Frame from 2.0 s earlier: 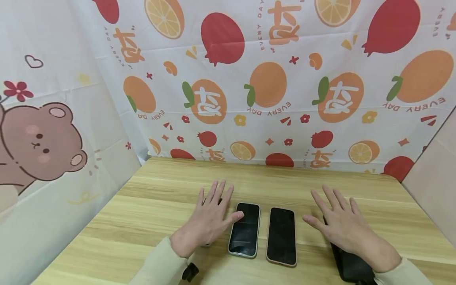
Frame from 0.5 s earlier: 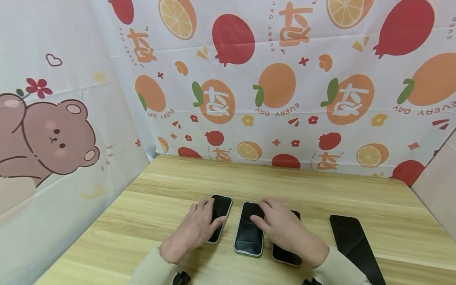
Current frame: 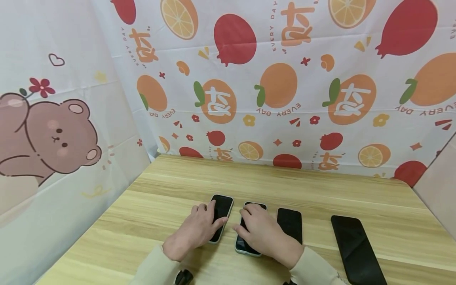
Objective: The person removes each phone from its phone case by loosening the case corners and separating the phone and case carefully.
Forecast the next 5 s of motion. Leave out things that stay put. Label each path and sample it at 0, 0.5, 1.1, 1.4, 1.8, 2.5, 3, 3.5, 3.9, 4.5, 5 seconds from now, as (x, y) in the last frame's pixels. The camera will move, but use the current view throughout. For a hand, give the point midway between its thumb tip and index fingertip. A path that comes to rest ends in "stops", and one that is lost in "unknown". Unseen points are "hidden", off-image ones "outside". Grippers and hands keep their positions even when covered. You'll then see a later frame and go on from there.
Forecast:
black-screen smartphone: (220, 215) (220, 215) (220, 216) (219, 218) (217, 217) (220, 212) (229, 208) (241, 211) (248, 216) (251, 221) (252, 220)
light blue phone case: (220, 219) (220, 219) (219, 219) (218, 219) (216, 218) (219, 214) (229, 210) (241, 212) (248, 217) (251, 221) (252, 221)
left hand: (206, 211) (203, 213) (203, 212) (203, 214) (204, 210) (206, 202) (215, 198) (227, 200) (237, 205) (238, 207) (240, 208)
right hand: (225, 221) (216, 228) (212, 231) (212, 232) (214, 233) (215, 225) (226, 208) (239, 201) (250, 197) (256, 197) (260, 195)

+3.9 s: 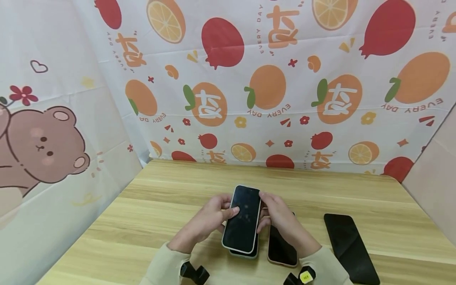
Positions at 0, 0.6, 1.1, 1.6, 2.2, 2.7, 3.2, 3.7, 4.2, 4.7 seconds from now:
right hand: (243, 199) (249, 199) (252, 197) (250, 196) (239, 216) (239, 232) (240, 231) (243, 234) (242, 233) (240, 231)

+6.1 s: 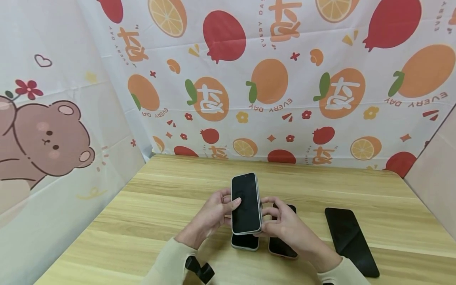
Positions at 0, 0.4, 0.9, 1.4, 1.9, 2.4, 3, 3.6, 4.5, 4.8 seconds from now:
black-screen smartphone: (246, 203) (246, 203) (250, 207) (250, 204) (251, 201) (258, 193) (257, 184) (256, 180) stops
light blue phone case: (247, 204) (247, 205) (236, 198) (234, 197) (233, 199) (229, 199) (213, 206) (208, 213) (207, 216) (207, 217)
left hand: (230, 197) (231, 200) (232, 199) (230, 195) (223, 194) (211, 192) (195, 199) (191, 205) (189, 210) (189, 210)
right hand: (248, 215) (247, 217) (248, 215) (244, 212) (249, 209) (255, 200) (255, 188) (253, 182) (249, 188) (251, 187)

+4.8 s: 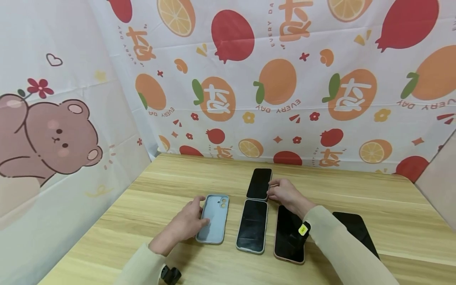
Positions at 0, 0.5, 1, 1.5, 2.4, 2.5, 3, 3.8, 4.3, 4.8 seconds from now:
light blue phone case: (213, 219) (214, 219) (218, 211) stops
smartphone with smudged black screen: (252, 226) (252, 226) (252, 226) (252, 226) (252, 225) (252, 225) (252, 224) (259, 221) (264, 227) (264, 227)
pale gray-blue phone case: (252, 227) (252, 227) (252, 227) (252, 227) (252, 226) (252, 226) (252, 225) (259, 222) (264, 228) (264, 228)
left hand: (194, 210) (194, 208) (204, 200) (226, 205) (236, 209) (237, 208) (238, 206) (244, 205) (251, 210) (252, 211)
right hand: (256, 189) (261, 183) (264, 193) (260, 210) (253, 218) (253, 217) (252, 218) (262, 200) (265, 200) (266, 197)

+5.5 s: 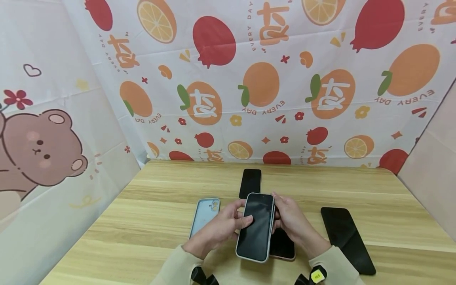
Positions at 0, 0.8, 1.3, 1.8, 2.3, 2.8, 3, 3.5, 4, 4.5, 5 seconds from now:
smartphone with smudged black screen: (255, 227) (257, 224) (255, 216) (254, 216) (253, 217) (254, 216) (254, 217) (253, 215) (253, 213) (257, 215) (257, 213)
pale gray-blue phone case: (255, 228) (257, 225) (255, 217) (254, 217) (253, 218) (254, 216) (254, 217) (254, 216) (254, 215) stops
left hand: (243, 212) (240, 214) (235, 207) (235, 209) (235, 209) (237, 208) stops
right hand: (256, 200) (258, 197) (252, 220) (254, 229) (253, 230) (253, 231) (252, 231) (252, 229) (254, 229) (254, 229) (257, 224)

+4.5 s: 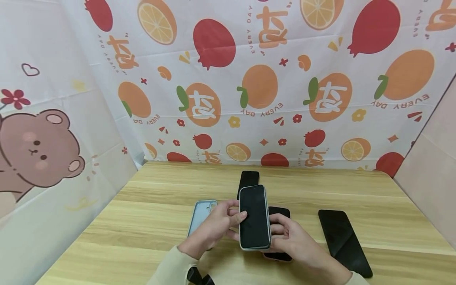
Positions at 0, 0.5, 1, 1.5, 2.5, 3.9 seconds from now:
smartphone with smudged black screen: (254, 217) (255, 215) (254, 216) (255, 216) (262, 218) (279, 192)
pale gray-blue phone case: (255, 219) (255, 216) (255, 218) (254, 219) (247, 223) (237, 218)
left hand: (236, 209) (237, 211) (237, 212) (236, 212) (238, 213) (217, 208)
right hand: (252, 231) (255, 226) (254, 228) (257, 225) (259, 225) (277, 199)

